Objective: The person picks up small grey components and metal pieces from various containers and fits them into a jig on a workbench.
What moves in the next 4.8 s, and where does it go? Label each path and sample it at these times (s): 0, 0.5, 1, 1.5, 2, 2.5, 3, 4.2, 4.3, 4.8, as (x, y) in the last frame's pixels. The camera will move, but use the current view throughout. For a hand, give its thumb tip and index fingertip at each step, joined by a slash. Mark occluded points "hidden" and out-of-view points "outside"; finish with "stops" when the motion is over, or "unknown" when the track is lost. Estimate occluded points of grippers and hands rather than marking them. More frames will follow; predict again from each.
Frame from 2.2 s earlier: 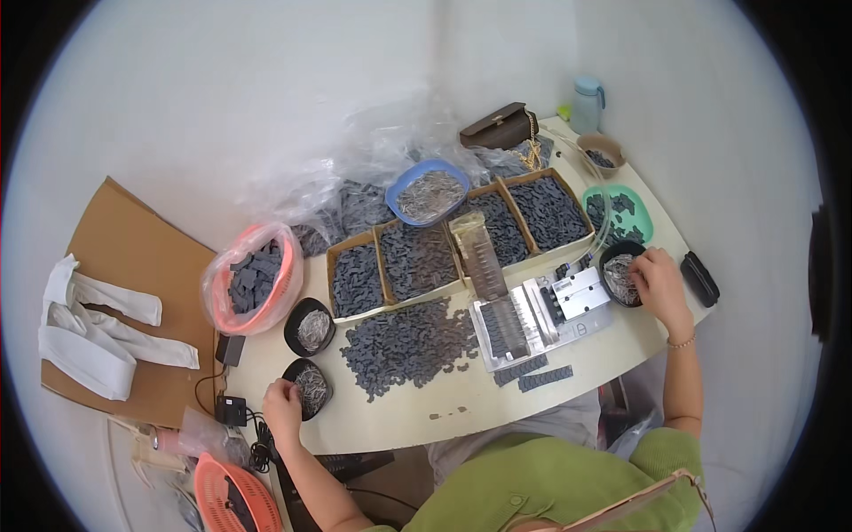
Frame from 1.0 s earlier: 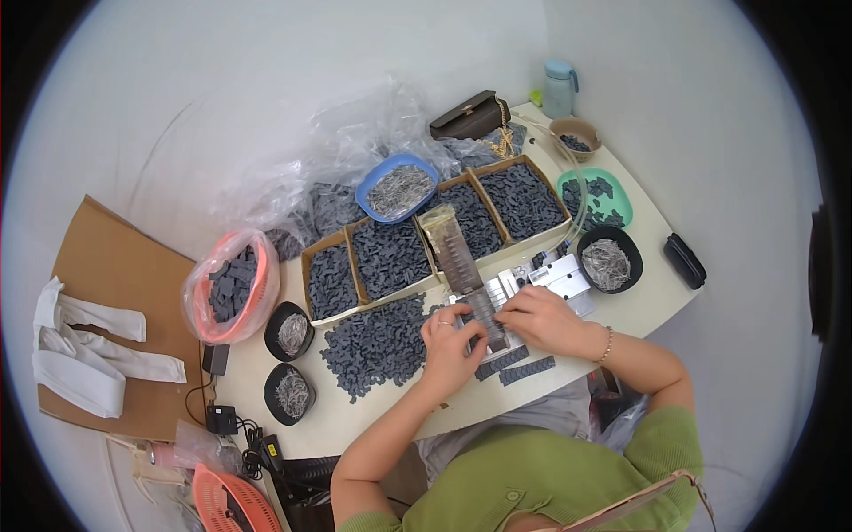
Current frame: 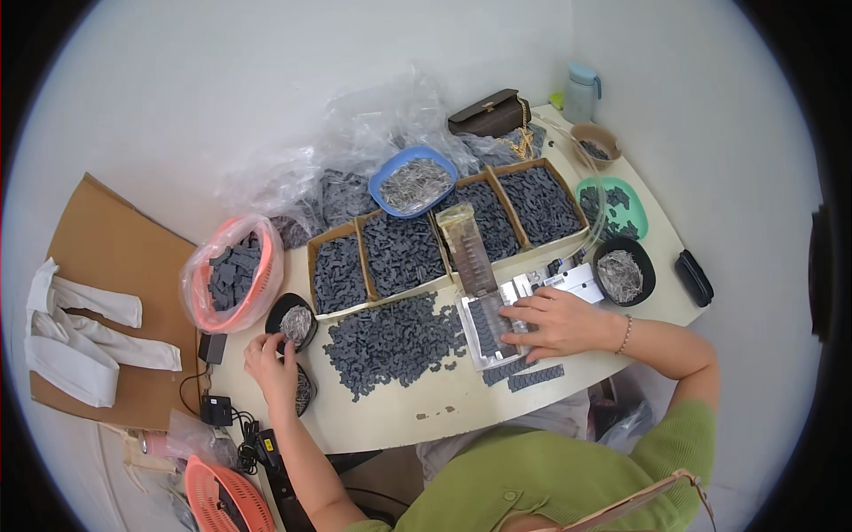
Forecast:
left hand: (287, 346)/(280, 337) (299, 325)/(296, 324) (296, 316)/(293, 316) (491, 336)/(490, 330) (496, 359)/(483, 321) (493, 341)/(482, 306) (499, 346)/(487, 308) (488, 354)/(486, 329) stops
right hand: (529, 359)/(510, 338) (443, 194)/(440, 191) (422, 203)/(423, 200) (435, 186)/(437, 185) (491, 301)/(490, 294) (510, 313)/(500, 298) (513, 315)/(494, 298) (499, 319)/(500, 314) stops

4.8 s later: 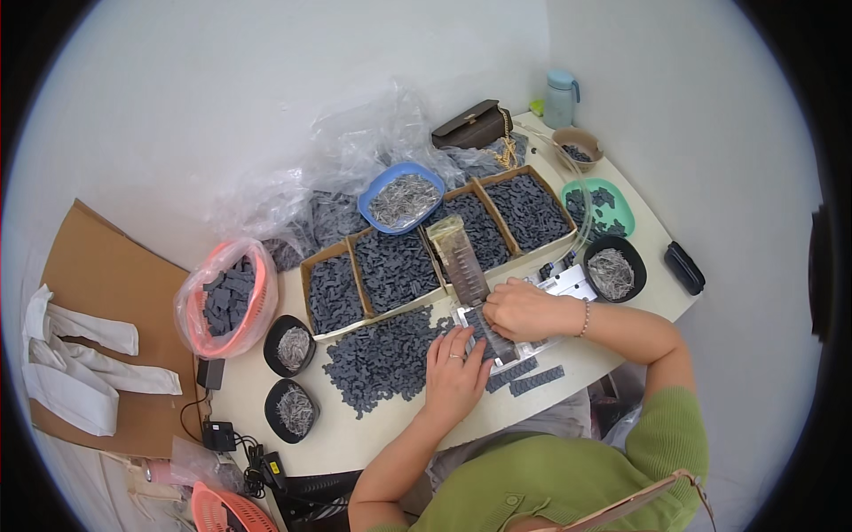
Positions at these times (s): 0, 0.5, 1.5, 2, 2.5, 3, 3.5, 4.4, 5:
hinged metal jig lid: (458, 259) (458, 259) (491, 335) (463, 260) stops
grey link strip: (477, 330) (477, 330) (482, 333) (484, 334) (400, 287) hidden hidden hidden hidden
left hand: (490, 363)/(482, 341) (494, 357)/(477, 323) (446, 346)/(443, 329) (485, 364)/(482, 352) (370, 289)/(369, 288) (341, 301)/(337, 297) (416, 325)/(415, 314) (412, 313)/(412, 309) (391, 275)/(392, 270)
right hand: (495, 329)/(498, 321) (441, 206)/(447, 199) (514, 384)/(503, 377) (466, 248)/(456, 216) (523, 232)/(520, 222) (530, 220)/(530, 213) (528, 289)/(521, 280) (509, 371)/(495, 358) (502, 367)/(492, 358)

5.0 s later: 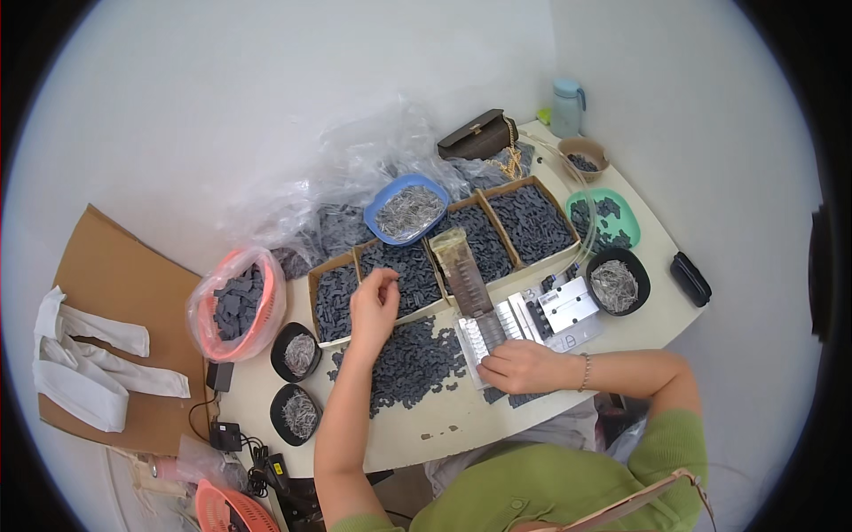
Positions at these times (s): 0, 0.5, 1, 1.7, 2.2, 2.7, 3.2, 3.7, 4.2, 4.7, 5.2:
left hand: (395, 285)/(397, 280) (480, 360)/(479, 354) (487, 383)/(487, 360) (435, 345)/(432, 338) (476, 353)/(478, 344) (503, 391)/(493, 356) (506, 400)/(497, 363) (476, 392)/(473, 371) (419, 358)/(421, 350) (421, 352)/(422, 343) (477, 348)/(476, 342)
right hand: (502, 377)/(493, 368) (490, 254)/(489, 252) (493, 306)/(483, 300) (501, 384)/(482, 366) (484, 330)/(473, 323) (454, 344)/(453, 337) (483, 337)/(476, 334) (498, 364)/(489, 355) (450, 351)/(447, 345) (450, 373)/(444, 361) (487, 329)/(485, 321)

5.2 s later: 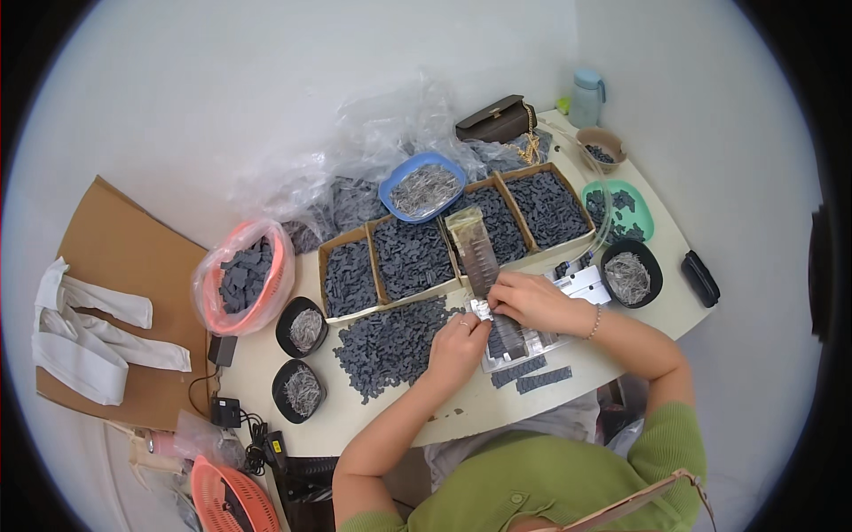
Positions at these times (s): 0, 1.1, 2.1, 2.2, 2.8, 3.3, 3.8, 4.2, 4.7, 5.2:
left hand: (487, 331)/(486, 325) (472, 317)/(478, 310) (307, 373)/(302, 366) (304, 376)/(299, 370) (369, 358)/(367, 358) (506, 360)/(507, 343) (484, 359)/(475, 316) (311, 327)/(308, 323) (302, 330)/(299, 330) (489, 344)/(496, 336)
right hand: (498, 312)/(497, 304) (618, 218)/(619, 213) (503, 325)/(496, 313) (503, 325)/(495, 312) (626, 287)/(628, 278) (611, 292)/(607, 284) (525, 351)/(516, 344) (471, 222)/(471, 218) (435, 201)/(434, 198) (439, 180)/(443, 180)

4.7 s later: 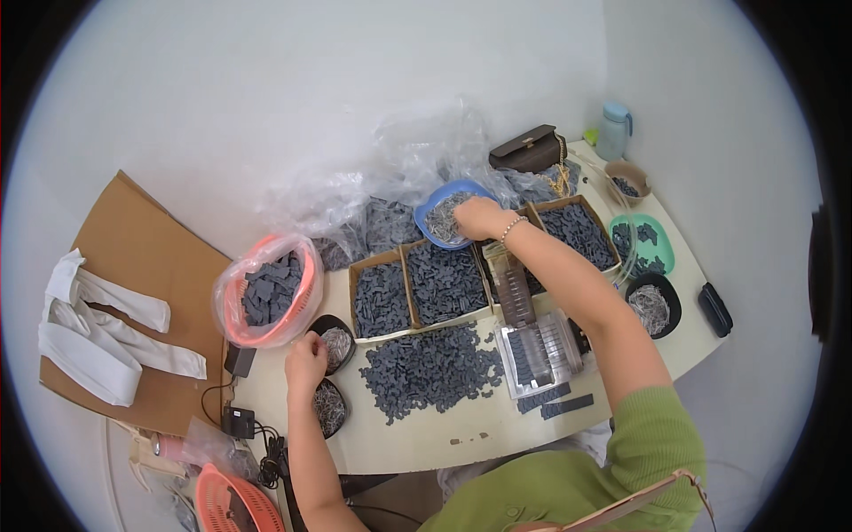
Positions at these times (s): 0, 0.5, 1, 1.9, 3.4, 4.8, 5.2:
hinged metal jig lid: (510, 285) (510, 285) (510, 285) (510, 285) (510, 285) (530, 354) (513, 282)
left hand: (325, 348)/(322, 348) (515, 371)/(523, 363) (515, 377)/(527, 359) (525, 374)/(526, 347) (527, 402)/(519, 364) (486, 380)/(483, 353) (520, 387)/(519, 376)
right hand: (465, 228)/(464, 224) (473, 208)/(476, 208) (528, 344)/(528, 336) (538, 358)/(530, 332) (533, 357)/(534, 347) (545, 405)/(532, 397) (516, 279)/(511, 239)

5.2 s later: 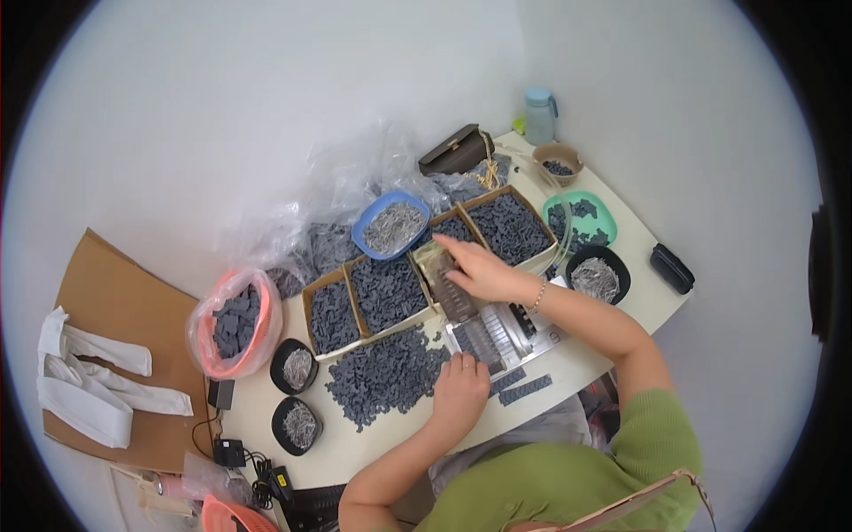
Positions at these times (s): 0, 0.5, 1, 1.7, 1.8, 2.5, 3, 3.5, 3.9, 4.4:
grey link strip: (467, 346) (381, 309) hidden hidden hidden hidden hidden hidden hidden hidden
left hand: (476, 379)/(473, 369) (351, 310)/(348, 308) (329, 318)/(328, 316) (475, 391)/(479, 374) (475, 391)/(480, 374) (392, 297)/(392, 292) (421, 322)/(424, 312) (472, 371)/(474, 359) (476, 390)/(479, 366) (434, 370)/(431, 365)
right hand: (448, 277)/(436, 241) (504, 233)/(498, 226) (504, 226)/(502, 221) (486, 353)/(478, 348) (485, 355)/(477, 350) (492, 342)/(481, 338) (470, 248)/(465, 245) (479, 322)/(467, 317) (481, 354)/(473, 348) (458, 355)/(450, 347)

